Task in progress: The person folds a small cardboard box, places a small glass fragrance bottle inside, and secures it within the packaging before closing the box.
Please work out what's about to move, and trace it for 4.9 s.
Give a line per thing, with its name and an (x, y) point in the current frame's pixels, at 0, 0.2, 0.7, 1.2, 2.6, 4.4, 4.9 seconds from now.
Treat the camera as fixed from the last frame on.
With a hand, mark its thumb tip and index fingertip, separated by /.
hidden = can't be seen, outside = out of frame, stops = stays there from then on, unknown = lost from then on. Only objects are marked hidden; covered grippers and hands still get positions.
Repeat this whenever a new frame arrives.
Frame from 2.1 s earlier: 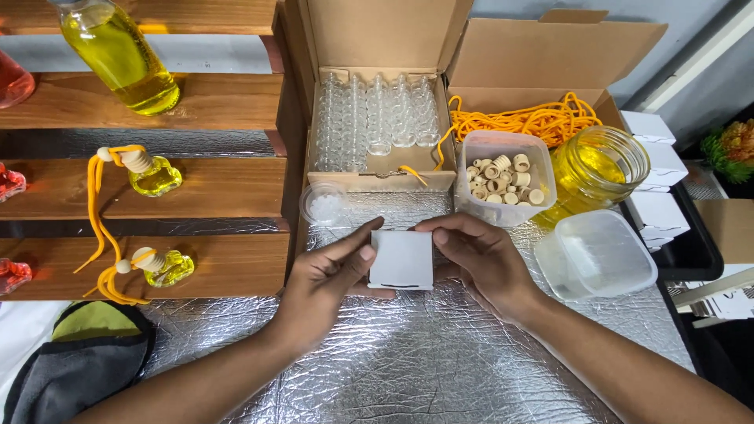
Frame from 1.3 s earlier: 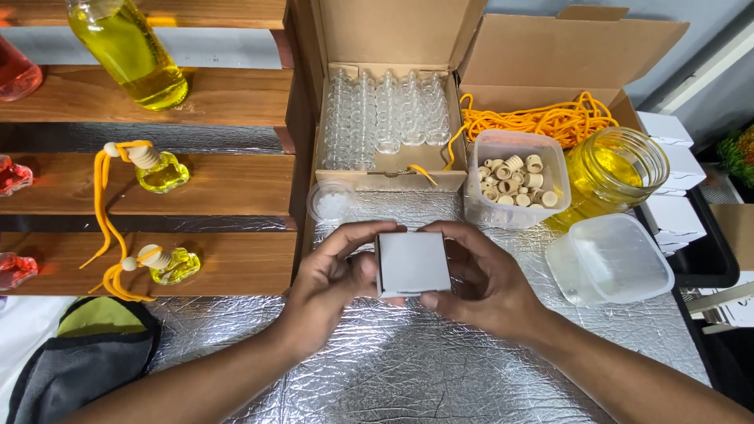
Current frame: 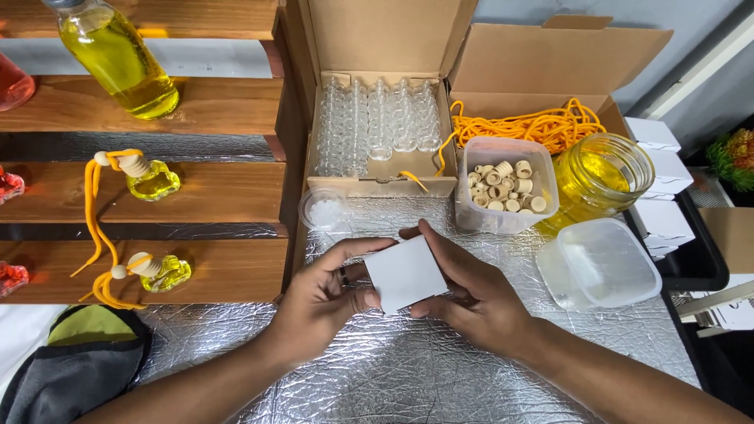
small white cardboard box: (404, 274) (405, 279) (404, 291) (402, 285) outside (682, 205) (682, 206)
left hand: (386, 301)/(388, 246) (381, 302)/(385, 245) (368, 285)/(381, 259) (364, 269)/(383, 254) (349, 279)/(361, 279) unknown
right hand: (415, 316)/(424, 225) (416, 319)/(424, 232) (414, 340)/(417, 246) (401, 329)/(408, 243) (749, 221)/outside (705, 229)/(679, 180) (701, 228)/(679, 181)

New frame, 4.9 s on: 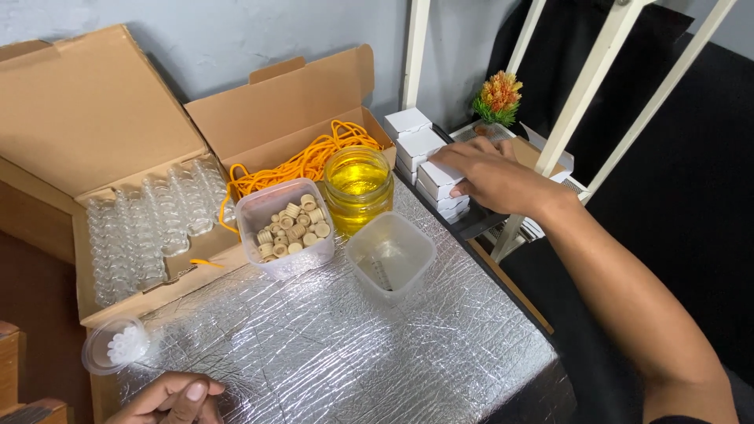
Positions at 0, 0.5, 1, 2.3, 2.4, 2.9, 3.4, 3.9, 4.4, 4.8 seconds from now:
small empty glass bottle: (174, 239) (174, 239) hidden (168, 322) (182, 350) (176, 359) (184, 348) (189, 348) (209, 357) (226, 359)
orange cord: (224, 205) (224, 205) (224, 205) (224, 205) (224, 205) (219, 207) (259, 103) (270, 169) hidden hidden
right hand: (459, 190)/(428, 162) (456, 169)/(432, 143) (241, 219)/(248, 220) (176, 310)/(179, 313) (174, 345)/(178, 344) (198, 268)/(207, 262) (300, 62)/(288, 66) (219, 169)/(268, 155) (207, 385)/(222, 364) (254, 379)/(227, 327)

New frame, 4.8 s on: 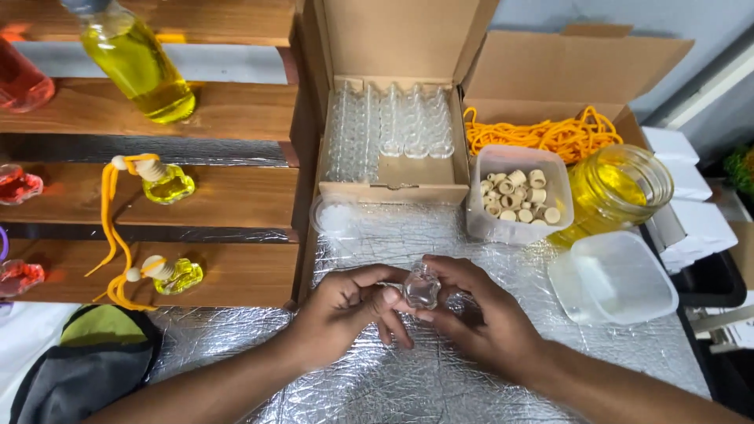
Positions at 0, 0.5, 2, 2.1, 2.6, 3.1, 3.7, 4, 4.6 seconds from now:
small empty glass bottle: (421, 289) (424, 317) (429, 319) (430, 321) (427, 321) (422, 324) (423, 321) (424, 317) (429, 325)
left hand: (400, 300)/(422, 287) (409, 334)/(422, 319) (409, 329)/(417, 304) (408, 331)/(416, 305) (412, 325)/(419, 306) (417, 337)/(419, 315) (409, 326)/(433, 325) (408, 321)/(426, 313) (411, 325)/(421, 314)
right hand: (430, 318)/(431, 262) (427, 351)/(430, 285) (427, 347)/(429, 287) (428, 347)/(430, 287) (429, 349)/(428, 290) (424, 348)/(418, 293) (425, 349)/(422, 287) (422, 346)/(421, 285) (423, 354)/(429, 291)

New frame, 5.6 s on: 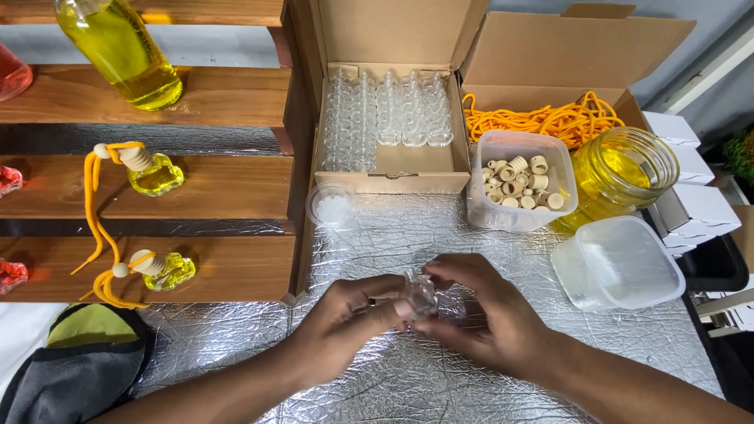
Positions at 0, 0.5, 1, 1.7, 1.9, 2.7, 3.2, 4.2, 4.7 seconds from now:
small empty glass bottle: (419, 296) (422, 287) (420, 291) (427, 274) (426, 259) (536, 238) (509, 240) (448, 258) (447, 264)
black and green cloth: (78, 365) (78, 365) (78, 365) (78, 365) (78, 365) (81, 372) (194, 416) (418, 395) (419, 361)
left hand: (410, 310)/(428, 319) (413, 307)/(425, 266) (405, 297)/(420, 276) (412, 297)/(413, 276) (413, 279)/(415, 256) (512, 257)/(508, 230) (482, 262)/(479, 234) (432, 266)/(434, 251) (436, 286)/(436, 269)
right hand: (428, 331)/(433, 267) (437, 303)/(437, 280) (434, 311)/(426, 277) (449, 267)/(429, 261) (448, 346)/(442, 349) outside outside (466, 346)/(457, 327) (479, 270)/(508, 277)

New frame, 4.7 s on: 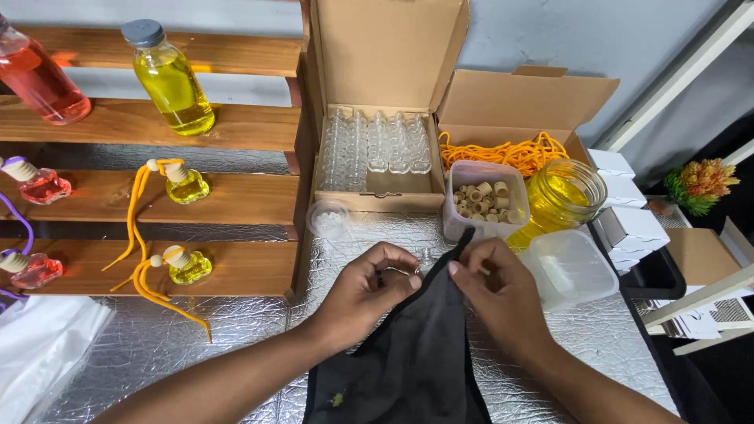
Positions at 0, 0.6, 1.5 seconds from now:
right hand: (452, 269)/(475, 275) (442, 283)/(444, 255) (439, 287)/(439, 279)

